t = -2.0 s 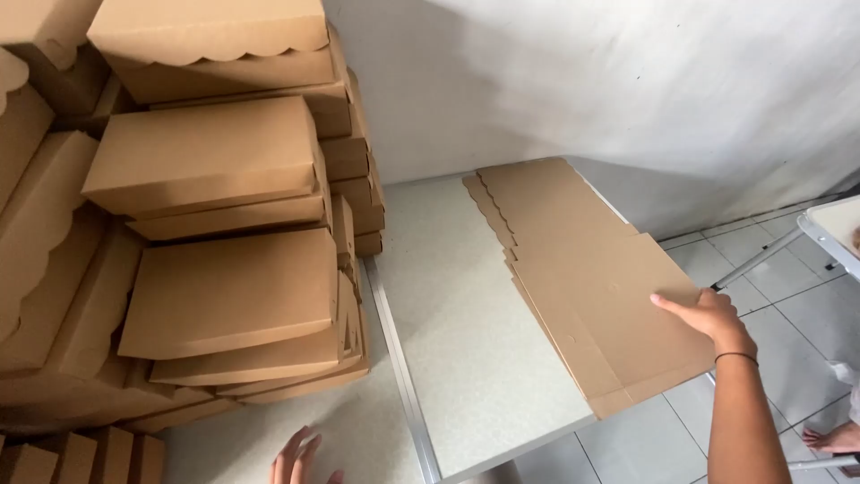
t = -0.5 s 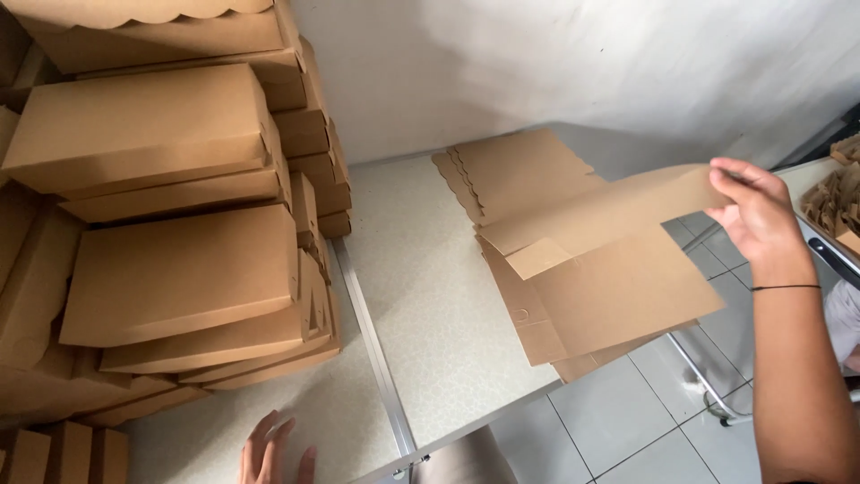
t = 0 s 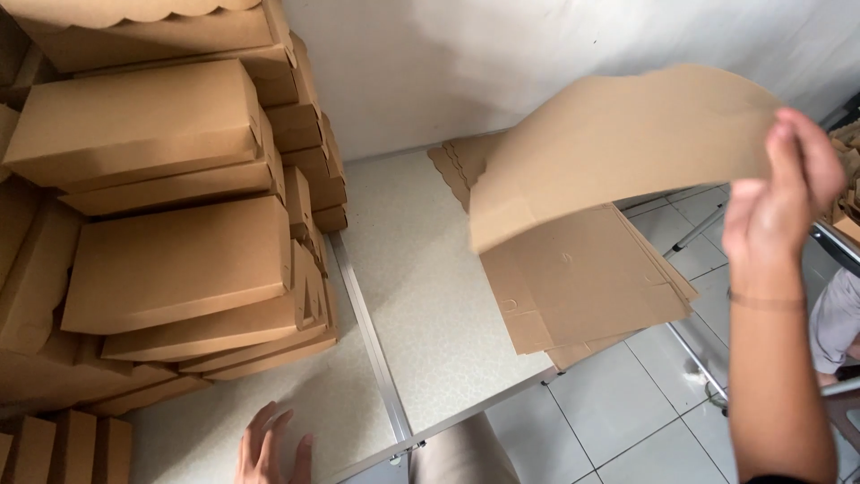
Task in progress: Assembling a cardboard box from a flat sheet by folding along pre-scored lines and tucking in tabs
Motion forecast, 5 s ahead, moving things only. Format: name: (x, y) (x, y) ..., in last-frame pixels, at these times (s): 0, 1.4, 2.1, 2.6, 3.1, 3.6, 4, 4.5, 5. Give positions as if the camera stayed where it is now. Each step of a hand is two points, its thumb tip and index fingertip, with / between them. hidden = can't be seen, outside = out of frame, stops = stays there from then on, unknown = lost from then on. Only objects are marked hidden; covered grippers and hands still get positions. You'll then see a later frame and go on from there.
brown cardboard box blank with scalloped edge: (611, 145) (543, 331) (541, 318) (538, 315) (529, 312) (530, 308) (535, 300) (527, 289) (518, 288)
left hand: (307, 441)/(291, 421) (408, 417)/(409, 427) (400, 390)/(403, 357) (406, 388)/(407, 370) (424, 414)/(415, 380) (453, 421)/(424, 382) (457, 365)/(440, 336) (458, 363)/(460, 344) (515, 396)/(488, 337)
right hand: (779, 134)/(782, 120) (448, 427)/(437, 400) (437, 395)/(440, 358) (430, 389)/(433, 350) (437, 401)/(427, 370) (515, 400)/(497, 383) (513, 343)/(494, 330) (495, 335)/(497, 311) (500, 367)/(494, 342)

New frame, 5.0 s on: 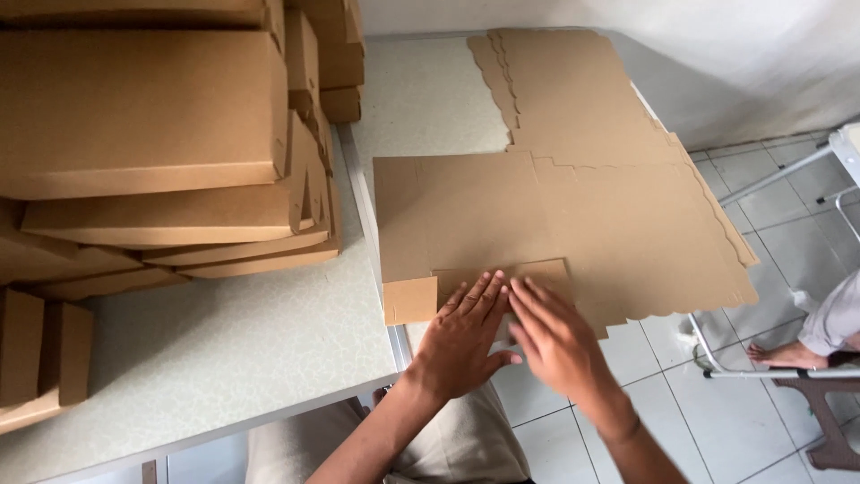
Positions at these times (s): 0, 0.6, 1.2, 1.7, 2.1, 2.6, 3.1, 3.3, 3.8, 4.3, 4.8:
brown cardboard box blank with scalloped edge: (554, 235) (555, 236) (567, 250) (570, 250) (569, 247) (575, 251) (588, 246) (581, 260) (554, 311) (502, 314) (504, 293)
left hand: (525, 356)/(506, 285) (512, 352)/(491, 291) (540, 347)/(535, 293) (551, 342)/(549, 296) (549, 339)/(548, 293) (553, 343)/(550, 296) (526, 320)/(547, 272) (510, 318)/(489, 270) (498, 275)/(394, 230) (413, 208)/(404, 149) (429, 210)/(428, 142)
right hand: (512, 321)/(511, 293) (531, 367)/(523, 309) (568, 308)/(569, 302) (564, 304)/(577, 282) (574, 313)/(580, 290) (594, 364)/(599, 311) (641, 337)/(637, 339) (652, 359)/(646, 356) (549, 426)/(541, 419) (607, 355)/(614, 323) (566, 163)/(601, 101)

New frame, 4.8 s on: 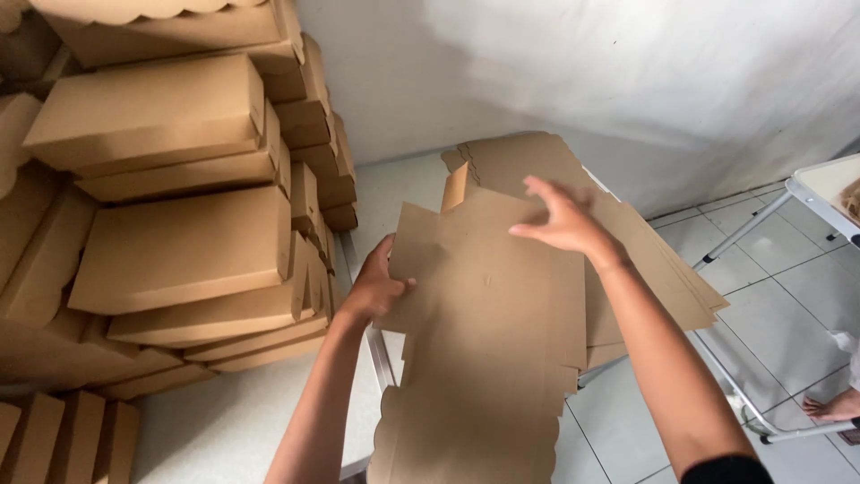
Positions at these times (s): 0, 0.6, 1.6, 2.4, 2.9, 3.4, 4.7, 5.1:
brown cardboard box blank with scalloped edge: (486, 347) (475, 348) (477, 369) (476, 372) (477, 377) (490, 337) (528, 327) (507, 309)
left hand: (411, 284)/(404, 232) (420, 241)/(443, 212) (438, 287)/(443, 261) (456, 296)/(442, 258) (435, 298)/(413, 246) (448, 338)/(401, 265) (417, 391)/(377, 341) (439, 388)/(420, 338)
right hand: (511, 230)/(531, 179) (489, 246)/(486, 217) (481, 300)/(484, 271) (488, 274)/(493, 255) (514, 263)/(518, 270) (635, 238)/(636, 238) (705, 356)/(716, 327) (618, 405)/(637, 354)

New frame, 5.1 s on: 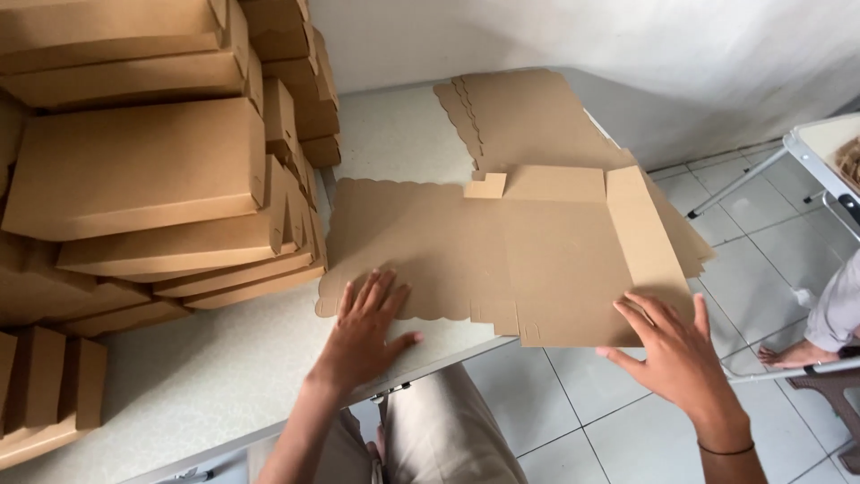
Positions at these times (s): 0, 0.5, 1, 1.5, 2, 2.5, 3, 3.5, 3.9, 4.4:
brown cardboard box blank with scalloped edge: (497, 255) (498, 256) (495, 252) (508, 256) (560, 287) (476, 359) (363, 389) (355, 382) (354, 375) (332, 362)
left hand: (422, 333)/(404, 282) (420, 329)/(404, 281) (422, 328)/(405, 280) (394, 300)/(357, 266) (391, 308)/(348, 272) unknown
right hand: (601, 352)/(624, 305) (684, 349)/(655, 302) (661, 288)/(666, 256) (683, 293)/(703, 269) (732, 323)/(728, 300) (647, 335)/(646, 300) (551, 331)/(544, 306) (535, 344)/(532, 312) (532, 332)/(519, 320) (506, 376)/(480, 366)

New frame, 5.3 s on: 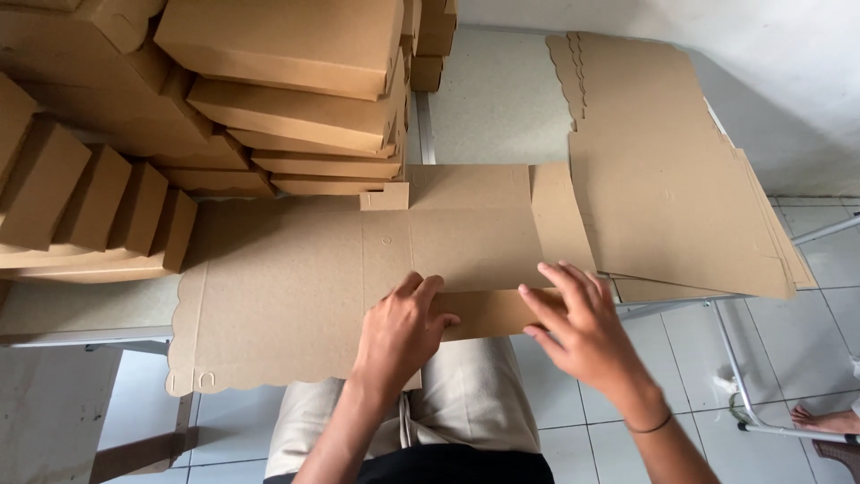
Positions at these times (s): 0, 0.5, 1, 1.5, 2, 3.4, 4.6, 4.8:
brown cardboard box blank with scalloped edge: (390, 276) (390, 272) (390, 272) (390, 270) (399, 275) (398, 262) (483, 255) (480, 251)
left hand: (451, 321)/(440, 285) (476, 352)/(478, 296) (470, 337)/(472, 297) (465, 344)/(473, 309) (390, 371)/(402, 340) (391, 346)/(394, 325) (382, 358)/(386, 349) (370, 330)/(384, 328)
right hand: (529, 326)/(521, 292) (498, 320)/(485, 287) (492, 329)/(487, 319) (541, 311)/(534, 315) (549, 309)/(548, 304) (421, 325)/(413, 321) (455, 337)/(439, 327) (449, 328)/(434, 313)

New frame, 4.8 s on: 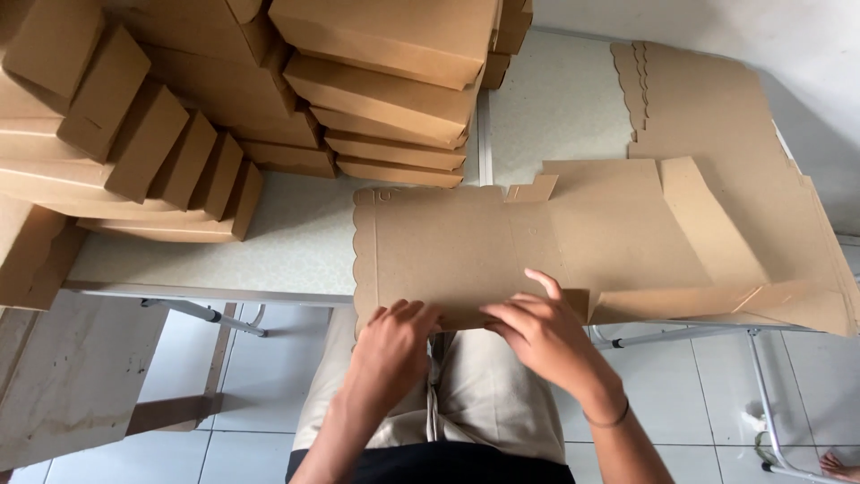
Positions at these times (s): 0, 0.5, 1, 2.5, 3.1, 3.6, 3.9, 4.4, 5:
brown cardboard box blank with scalloped edge: (535, 253) (533, 254) (538, 259) (528, 241) (521, 243) (518, 240) (517, 243) (513, 253) (524, 255)
left hand: (421, 319)/(433, 319) (432, 344)/(450, 295) (439, 356)/(439, 335) (428, 299)/(446, 268) (404, 300)/(415, 286) (401, 317)/(413, 302) (402, 323)/(413, 308) (437, 344)/(442, 328) (421, 356)/(425, 340)
right hand: (497, 325)/(484, 309) (500, 319)/(479, 307) (498, 342)/(497, 342) (484, 302)/(486, 288) (492, 297)/(484, 291) (474, 300)/(467, 297) (475, 299)/(466, 300) (482, 318)/(472, 310) (513, 317)/(504, 313)

